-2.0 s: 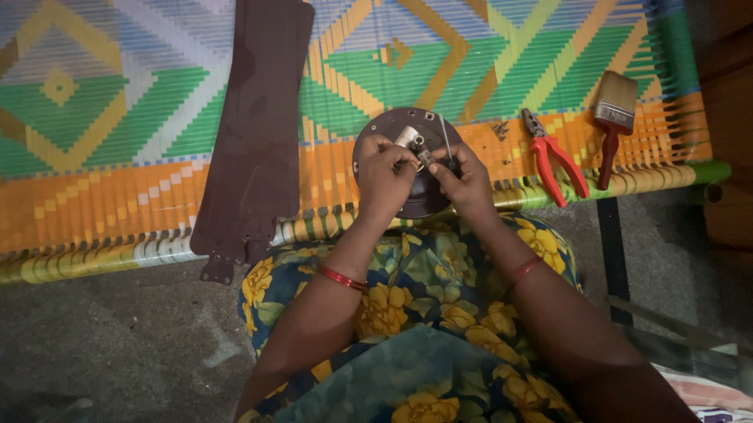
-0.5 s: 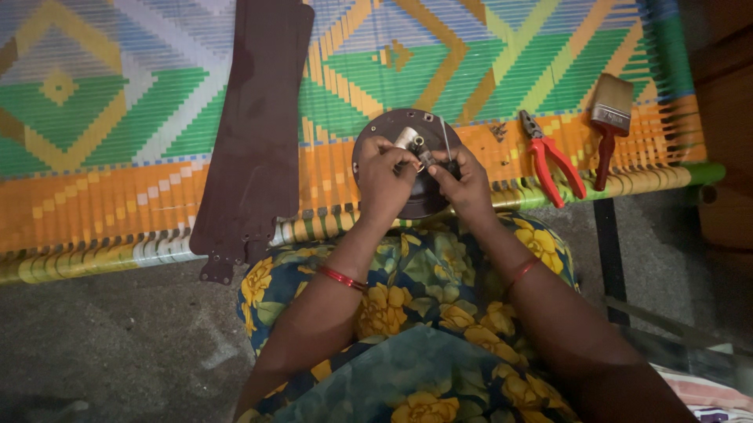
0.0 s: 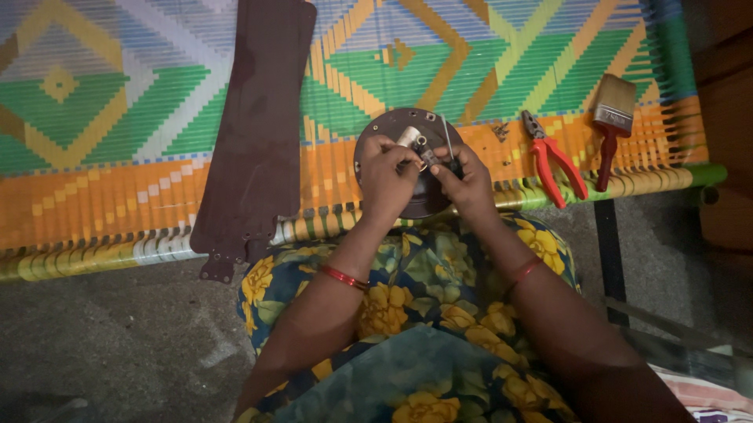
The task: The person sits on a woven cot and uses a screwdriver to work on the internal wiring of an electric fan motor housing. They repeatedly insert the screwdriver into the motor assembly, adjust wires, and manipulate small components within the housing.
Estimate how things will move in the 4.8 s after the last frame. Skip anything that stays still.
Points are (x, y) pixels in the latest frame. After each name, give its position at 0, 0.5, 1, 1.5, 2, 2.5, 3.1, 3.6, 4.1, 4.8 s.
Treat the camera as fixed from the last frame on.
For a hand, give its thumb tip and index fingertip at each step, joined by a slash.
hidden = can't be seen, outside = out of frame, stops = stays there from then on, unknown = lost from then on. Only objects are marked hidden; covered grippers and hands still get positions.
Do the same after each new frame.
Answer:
black-handled screwdriver: (452, 157) (452, 157) (525, 133) (493, 135) (486, 138) (483, 138) (482, 147) (454, 160) stops
right hand: (433, 168)/(438, 156) (433, 169)/(437, 153) (507, 141)/(509, 136) (492, 140)/(496, 141) (490, 144)/(493, 144) (482, 149)/(487, 147) (465, 154)/(474, 146) (440, 171)/(446, 161) (439, 166)/(442, 162) (439, 167)/(446, 158)

